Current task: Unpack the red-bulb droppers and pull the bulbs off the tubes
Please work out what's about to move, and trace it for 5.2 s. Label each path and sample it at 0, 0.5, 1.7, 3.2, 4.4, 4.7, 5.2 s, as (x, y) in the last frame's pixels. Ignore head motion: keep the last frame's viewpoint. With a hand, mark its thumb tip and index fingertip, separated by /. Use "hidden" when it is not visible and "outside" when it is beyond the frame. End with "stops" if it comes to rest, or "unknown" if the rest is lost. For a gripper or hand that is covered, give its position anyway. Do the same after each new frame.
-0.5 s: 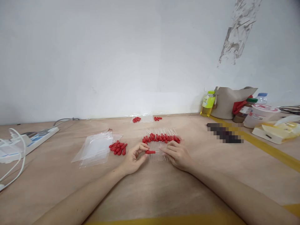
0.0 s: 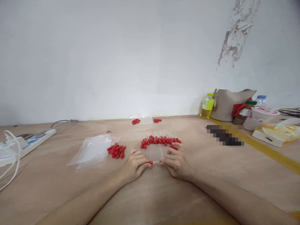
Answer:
red rubber bulb: (149, 162) (149, 164) (115, 136) (112, 145) hidden hidden hidden
clear glass dropper tube: (159, 162) (159, 163) (162, 144) (162, 152) hidden hidden hidden
red rubber bulb: hidden hidden hidden hidden hidden (143, 147) (149, 159)
clear glass dropper tube: hidden hidden hidden hidden (142, 134) (152, 142) (160, 159)
left hand: (151, 164)/(149, 166) (150, 164)/(148, 168) (115, 138)/(116, 131) (117, 142)/(115, 145) (143, 135)/(141, 138) (140, 149)/(138, 152) (148, 161)/(149, 154)
right hand: (162, 161)/(161, 162) (164, 162)/(162, 164) (163, 144)/(160, 146) (163, 151)/(164, 149) (162, 160)/(158, 152) (167, 149)/(166, 137) (161, 159)/(158, 159)

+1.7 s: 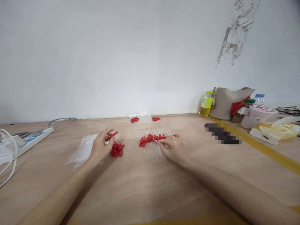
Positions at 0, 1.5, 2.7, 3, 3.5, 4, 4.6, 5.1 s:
red rubber bulb: (113, 134) (111, 144) hidden hidden hidden hidden hidden hidden
clear glass dropper tube: (161, 142) (161, 151) hidden hidden hidden hidden hidden hidden
red rubber bulb: hidden hidden hidden (141, 146) (147, 157) (144, 160) (112, 136) (107, 144)
clear glass dropper tube: hidden hidden (141, 132) (151, 140) (159, 158) (158, 160) (163, 144) (154, 152)
left hand: (114, 137)/(114, 129) (115, 140)/(114, 144) (141, 134)/(140, 137) (139, 148)/(137, 151) (146, 160)/(147, 152) (142, 158)/(142, 162) (111, 138)/(112, 133) (113, 142)/(110, 142)
right hand: (161, 143)/(159, 144) (161, 149)/(163, 147) (160, 158)/(156, 151) (166, 148)/(165, 136) (159, 158)/(157, 157) (164, 158)/(163, 161) (165, 144)/(163, 145) (152, 153)/(152, 151)

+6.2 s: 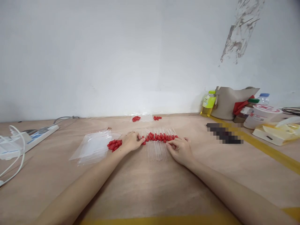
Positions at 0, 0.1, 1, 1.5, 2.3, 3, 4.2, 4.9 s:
red rubber bulb: (142, 139) (142, 139) (146, 153) (145, 158) (107, 136) (109, 143) hidden hidden
clear glass dropper tube: (143, 133) (143, 133) (157, 154) (156, 158) (165, 145) (162, 151) hidden hidden
red rubber bulb: hidden hidden (141, 142) (141, 142) (141, 142) (141, 142) hidden (142, 150)
clear glass dropper tube: hidden hidden hidden hidden hidden hidden (140, 132) (153, 149)
left hand: (145, 139)/(140, 141) (144, 137)/(140, 141) (144, 156)/(145, 152) (142, 157)/(141, 160) (109, 136)/(107, 134) (115, 139)/(113, 141) (140, 134)/(137, 139) (142, 151)/(144, 151)
right hand: (169, 144)/(168, 147) (168, 145)/(167, 148) (158, 154)/(156, 154) (162, 155)/(162, 159) (164, 147)/(163, 146) (162, 149)/(163, 148) (169, 145)/(175, 155) (170, 143)/(166, 138)

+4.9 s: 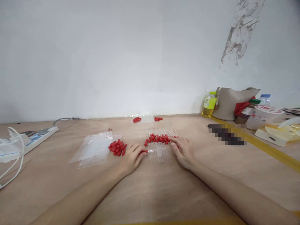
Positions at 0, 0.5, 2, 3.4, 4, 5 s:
red rubber bulb: (144, 151) (151, 159) (110, 134) hidden hidden hidden
clear glass dropper tube: (155, 151) (160, 158) (163, 150) hidden hidden hidden
red rubber bulb: (146, 144) (146, 144) (146, 144) (146, 142) hidden (150, 156)
clear glass dropper tube: hidden hidden hidden (147, 134) (141, 136) (160, 156)
left hand: (144, 152)/(146, 153) (152, 160)/(154, 157) (113, 135)/(110, 134) (150, 138)/(145, 140) (138, 140)/(138, 137) (150, 159)/(153, 153)
right hand: (172, 144)/(168, 140) (162, 158)/(161, 159) (160, 160)/(161, 150) (173, 145)/(170, 146) (169, 150)/(166, 151) (163, 156)/(160, 156)

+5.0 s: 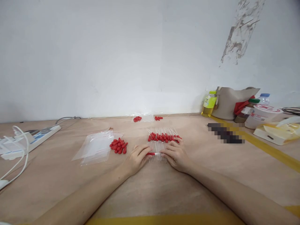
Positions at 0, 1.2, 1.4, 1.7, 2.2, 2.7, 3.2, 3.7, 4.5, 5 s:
red rubber bulb: (150, 154) (126, 134) (115, 133) (115, 136) (118, 143) (116, 145) hidden hidden hidden hidden
clear glass dropper tube: (160, 154) (166, 145) (162, 142) (155, 147) hidden hidden hidden hidden hidden hidden
bunch of clear glass tubes: (157, 151) (157, 151) (157, 151) (155, 152) (151, 152) (148, 152) (146, 152) (153, 152) stops
left hand: (151, 156)/(153, 151) (125, 137)/(129, 133) (115, 134)/(115, 130) (118, 137)/(114, 134) (123, 143)/(122, 142) (118, 146)/(115, 145) (117, 141)/(116, 139) (144, 158)/(138, 156) (148, 150)/(149, 145) (154, 133)/(150, 132)
right hand: (163, 153)/(160, 154) (169, 147)/(165, 146) (165, 143)/(161, 144) (156, 143)/(154, 146) (149, 155)/(154, 152) (150, 150)/(154, 149) (151, 149)/(155, 149) (168, 142)/(170, 144) (163, 146)/(167, 144) (167, 141)/(170, 144)

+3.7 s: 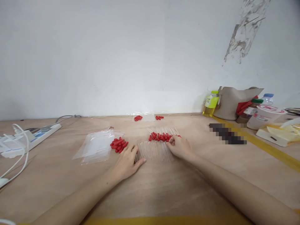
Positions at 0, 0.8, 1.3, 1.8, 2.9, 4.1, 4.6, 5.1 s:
red rubber bulb: hidden (150, 138) (150, 138) (150, 136) (148, 158) (113, 133) (111, 141) hidden
clear glass dropper tube: hidden hidden hidden hidden (158, 159) (172, 146) (169, 152) hidden
left hand: (144, 158)/(138, 156) (149, 149)/(149, 145) (154, 133)/(151, 132) (152, 134)/(151, 133) (149, 159)/(149, 157) (113, 135)/(114, 131) (112, 137)/(111, 141) (140, 134)/(139, 135)
right hand: (169, 142)/(170, 144) (164, 146)/(167, 143) (168, 141)/(170, 143) (173, 140)/(173, 143) (158, 158)/(156, 158) (177, 146)/(175, 146) (170, 150)/(169, 150) (165, 155)/(167, 148)

